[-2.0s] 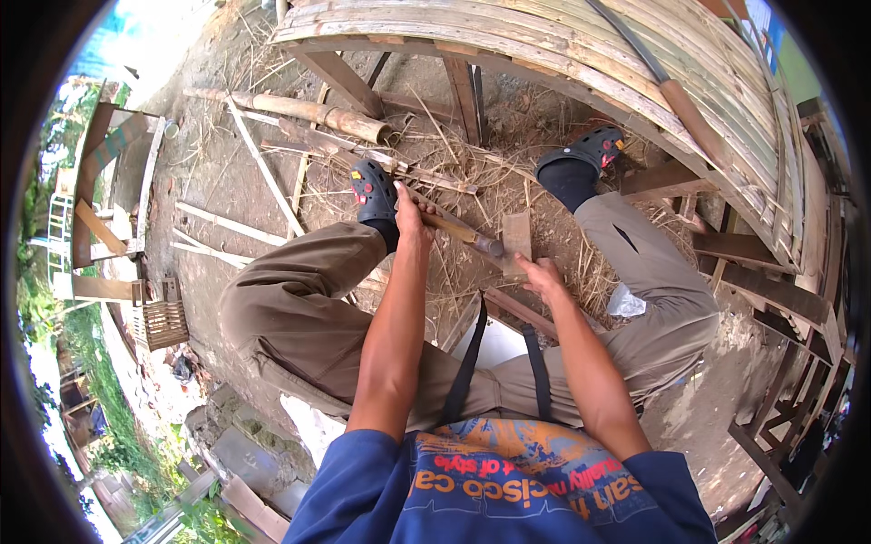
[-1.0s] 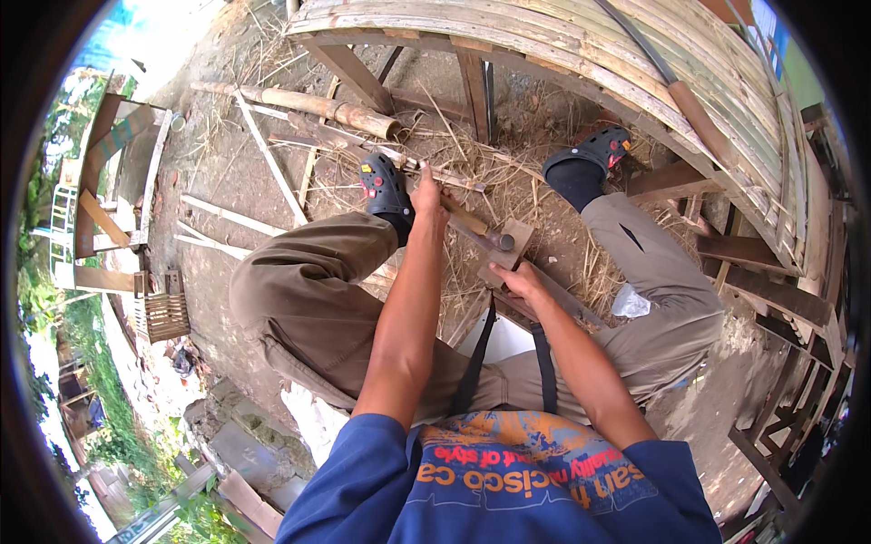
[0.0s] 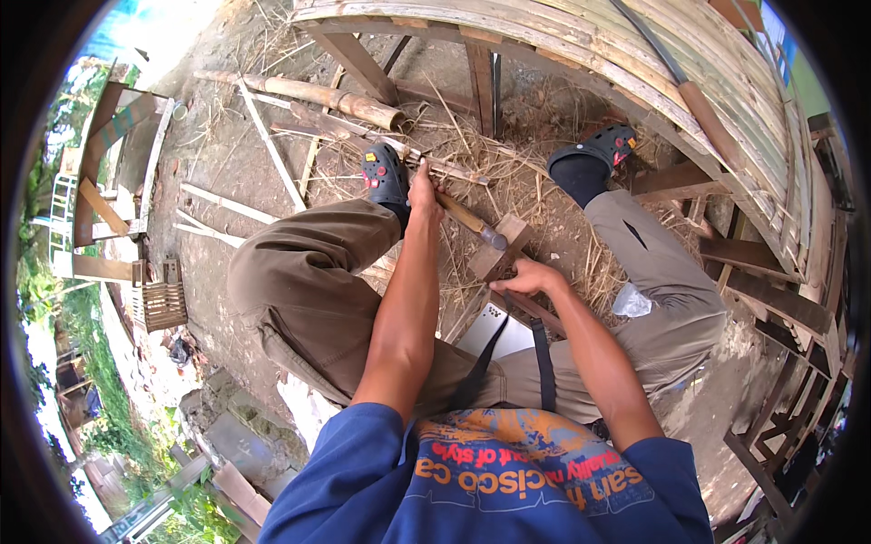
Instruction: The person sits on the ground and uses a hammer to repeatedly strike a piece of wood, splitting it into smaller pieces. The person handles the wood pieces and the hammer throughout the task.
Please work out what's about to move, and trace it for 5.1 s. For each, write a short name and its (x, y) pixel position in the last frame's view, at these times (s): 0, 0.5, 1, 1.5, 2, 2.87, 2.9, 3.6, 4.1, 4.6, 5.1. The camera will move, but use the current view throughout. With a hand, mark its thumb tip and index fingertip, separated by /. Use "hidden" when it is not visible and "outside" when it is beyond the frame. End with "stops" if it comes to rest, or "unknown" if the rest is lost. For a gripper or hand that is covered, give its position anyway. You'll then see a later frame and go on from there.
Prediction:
claw hammer with wooden handle: (467, 218) (451, 201) (431, 208) (440, 212) (449, 219) (492, 210) (492, 209) (485, 223) (495, 218) (488, 216) (501, 199)
small light-brown wood block: (499, 248) (499, 248) (499, 248) (499, 248) (499, 248) (479, 247) (479, 246) (483, 260) (491, 258) (498, 252) (495, 245)
left hand: (421, 158)/(429, 175) (388, 179)/(437, 172) (399, 223)/(439, 217) (415, 219)/(445, 220) (425, 223)/(444, 220) (518, 284)/(492, 263) (518, 282)/(492, 261) (509, 279)/(485, 255) (518, 281)/(493, 254) (521, 283)/(499, 255) (527, 271)/(502, 255)
right hand: (491, 283)/(509, 279) (411, 156)/(428, 175) (408, 178)/(420, 185) (412, 182)/(424, 191) (421, 189)/(433, 199) (445, 157)/(449, 166) (446, 155)/(450, 163) (430, 169)/(440, 183) (448, 159)/(458, 177) (453, 160)/(463, 176) (453, 148)/(464, 157)

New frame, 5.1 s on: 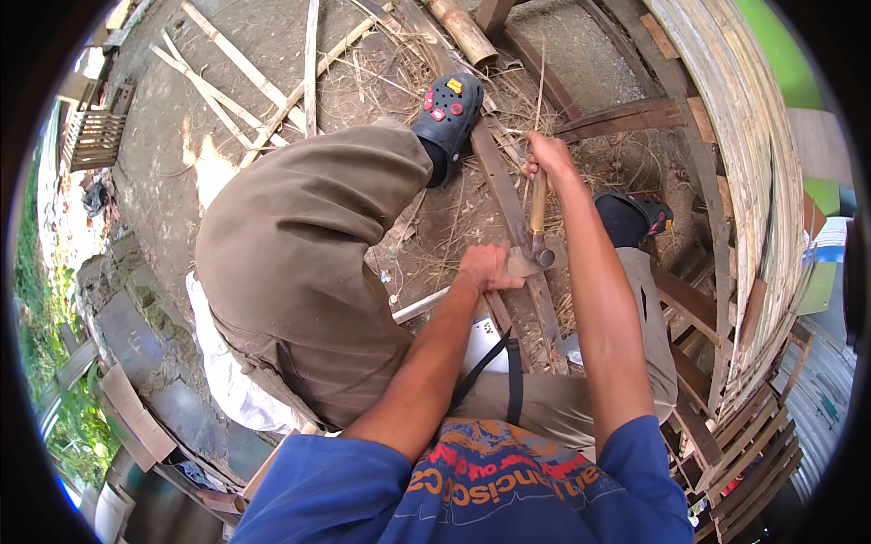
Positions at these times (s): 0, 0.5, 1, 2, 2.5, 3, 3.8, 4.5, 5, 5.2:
claw hammer with wooden handle: (539, 211) (537, 211) (522, 220) (525, 207) (514, 217) (493, 198) (543, 252) (564, 216) (572, 223) (573, 221)
small light-brown wood block: (521, 262) (522, 254) (509, 260) (511, 292) (511, 292) (511, 292) (511, 292) (505, 301) stops
left hand: (520, 288)/(499, 255) (517, 274)/(496, 248) (502, 275)/(491, 239) (533, 216)/(523, 204) (524, 214)/(517, 208) (507, 193)/(505, 195) (487, 229)/(483, 215) (492, 282)/(496, 261) (495, 284)/(492, 264) (498, 274)/(491, 257)
right hand: (526, 132)/(530, 148) (524, 132)/(525, 149) (512, 143)/(513, 164) (521, 129)/(518, 161) (506, 135)/(500, 158) (483, 148)/(481, 166) (548, 185)/(542, 206) (571, 142)/(578, 160) (602, 154)/(600, 171) (603, 152)/(601, 170)

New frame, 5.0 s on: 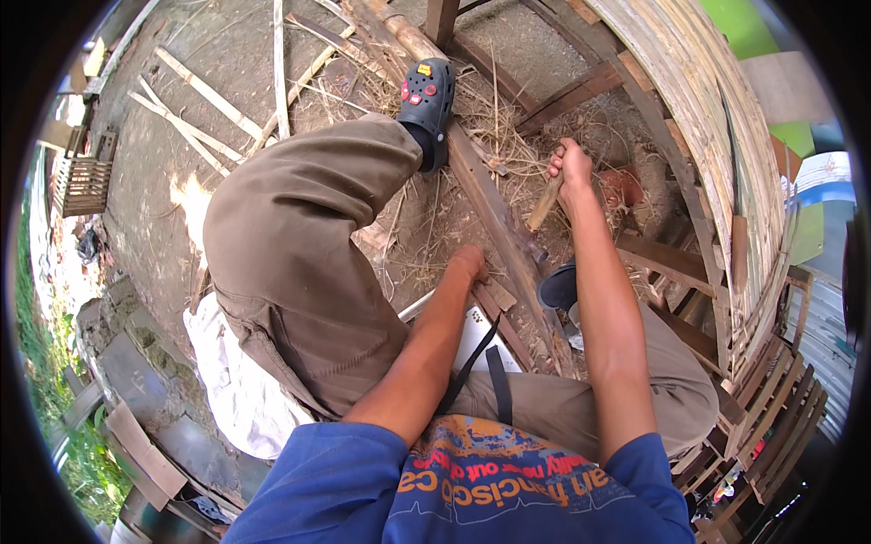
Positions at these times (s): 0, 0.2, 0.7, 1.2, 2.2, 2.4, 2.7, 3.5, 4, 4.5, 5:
claw hammer with wooden handle: (544, 207) (545, 204) (550, 204) (547, 207) (532, 197) (536, 198) (534, 201) (540, 215) (535, 196) (529, 195) (528, 207)
small light-brown wood block: (495, 291) (494, 293) (491, 292) (491, 285) (505, 258) (509, 258) (516, 255) (515, 262) (505, 256) (516, 250) (507, 254)
left hand: (483, 282)/(477, 264) (484, 273)/(476, 258) (486, 270)/(460, 253) (492, 264)/(474, 258) (497, 255)/(490, 249) (499, 255)/(491, 252) (507, 251)/(496, 244) (508, 254)/(493, 241) (497, 241)/(480, 244) (502, 231)/(501, 239) (497, 232)/(494, 240)
right hand: (562, 136)/(562, 152) (563, 134)/(563, 151) (571, 139)/(570, 151) (568, 142)/(566, 152) (536, 129)/(529, 138) (544, 127)/(542, 138) (539, 130)/(538, 142) (554, 154)/(558, 176) (538, 127)/(539, 137) (515, 126)/(517, 135) (529, 131)/(529, 150)

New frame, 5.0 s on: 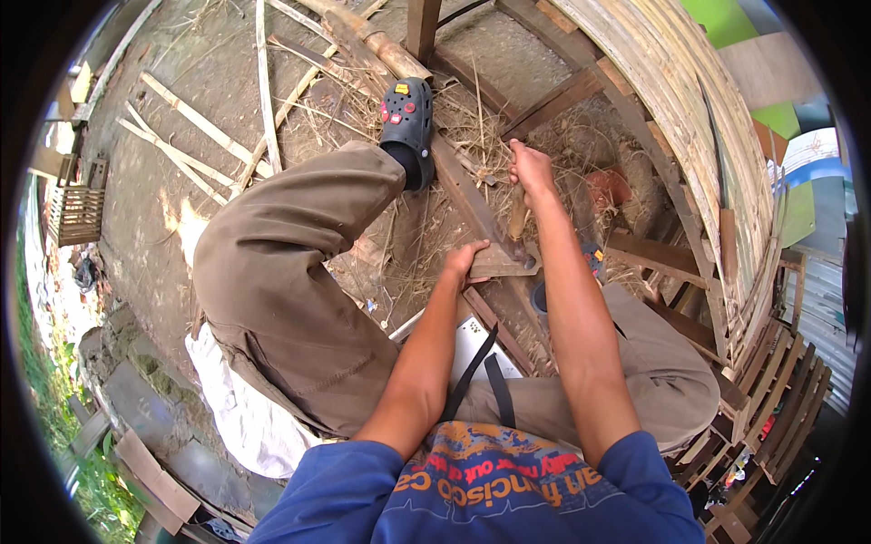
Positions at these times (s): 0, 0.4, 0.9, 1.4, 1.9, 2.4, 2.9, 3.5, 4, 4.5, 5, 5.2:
claw hammer with wooden handle: (517, 215) (522, 216) (522, 220) (521, 216) (520, 222) (525, 218) (535, 227) (521, 233) (524, 231) (515, 226) (540, 236) (567, 236)
small light-brown wood block: (499, 262) (501, 261) (501, 261) (461, 256) (458, 242) stops
short dark-brown wood piece: hidden hidden hidden (345, 120) (345, 120) (344, 113) (356, 87) (351, 109) (325, 55) (428, 211) (479, 239) (490, 254)
left hand: (488, 241)/(486, 249) (481, 231)/(471, 248) (486, 243)/(470, 247) (453, 225)/(433, 224) (341, 131)/(328, 144) (357, 126)/(327, 132) (369, 103)/(333, 101) (360, 100)/(342, 116) (358, 48)/(317, 57) (439, 240)/(410, 211) (484, 269)/(461, 238) (488, 279)/(472, 246)
right hand: (513, 139)/(514, 159) (519, 142)/(516, 160) (517, 144)/(520, 156) (507, 149)/(512, 167) (519, 163)/(519, 182) (525, 164)/(527, 185) (544, 175)/(544, 194) (525, 179)/(527, 199) (532, 167)/(527, 185) (507, 163)/(506, 180) (553, 170)/(548, 187) (588, 169)/(581, 188)

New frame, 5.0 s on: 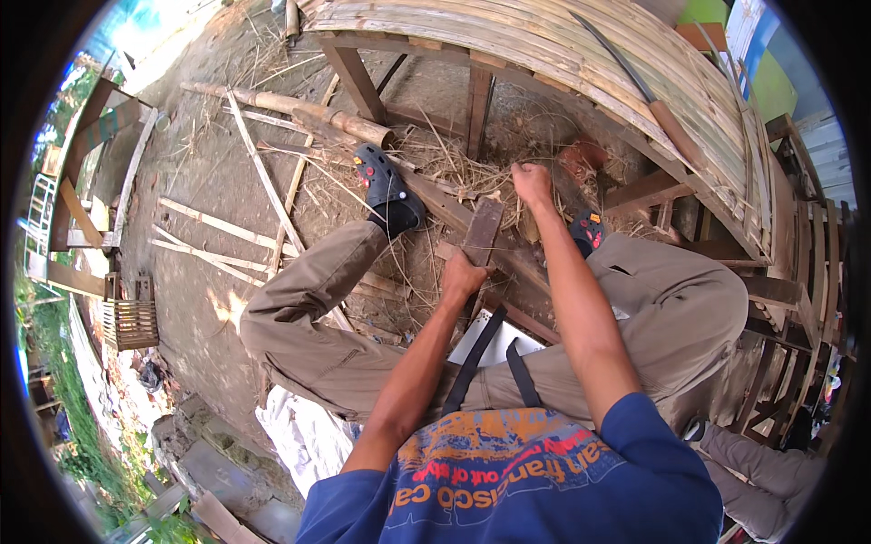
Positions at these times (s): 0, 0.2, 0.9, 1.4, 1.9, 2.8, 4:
claw hammer with wooden handle: (528, 224) (545, 212) (508, 218) (507, 215) (496, 214) (502, 204) (501, 213)
short dark-brown wood piece: (476, 248) (494, 258) (483, 265) (493, 265) (498, 269) stops
left hand: (488, 271)/(462, 253) (499, 280)/(477, 258) (494, 282)/(466, 272) (505, 273)/(481, 278) (508, 281)/(483, 280) (506, 285)/(478, 274) (500, 279)/(478, 281)
right hand: (512, 163)/(516, 179) (533, 146)/(538, 166) (487, 158)/(493, 178) (465, 168)/(472, 179) (443, 165)/(459, 177) (474, 155)/(475, 167) (475, 167)/(487, 186)

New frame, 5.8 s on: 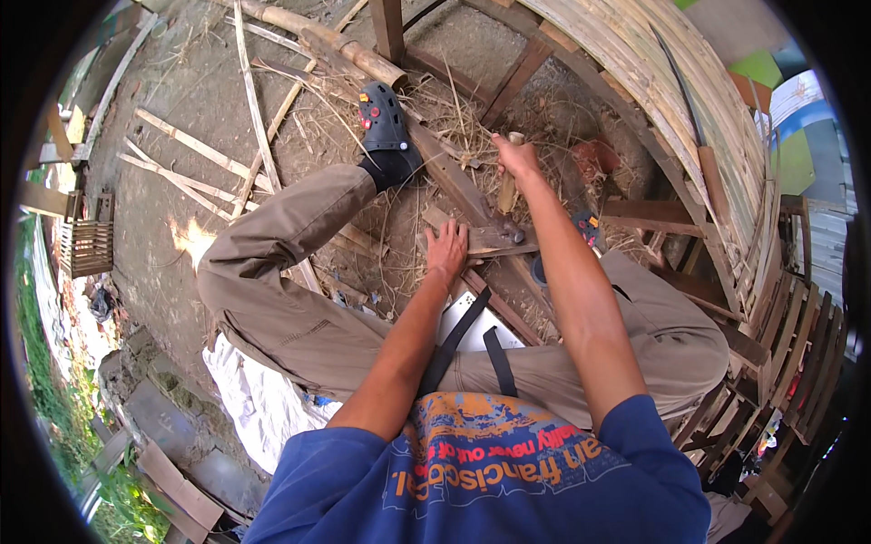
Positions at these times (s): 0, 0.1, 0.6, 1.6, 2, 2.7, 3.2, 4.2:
claw hammer with wooden handle: (506, 194) (505, 194) (506, 194) (505, 174) (503, 186) (503, 175) (500, 179) (486, 190)
left hand: (474, 256)/(462, 224) (479, 263)/(458, 227) (497, 257)/(467, 224) (515, 241)/(478, 225) (507, 250)/(476, 229) (505, 248)/(475, 222) (501, 247)/(472, 226) (447, 156)/(476, 164)
right hand: (493, 136)/(500, 154) (492, 135)/(499, 154) (494, 130)/(502, 154) (485, 119)/(491, 136) (487, 126)/(494, 154) (475, 111)/(484, 134) (470, 117)/(482, 140) (465, 124)/(464, 146)

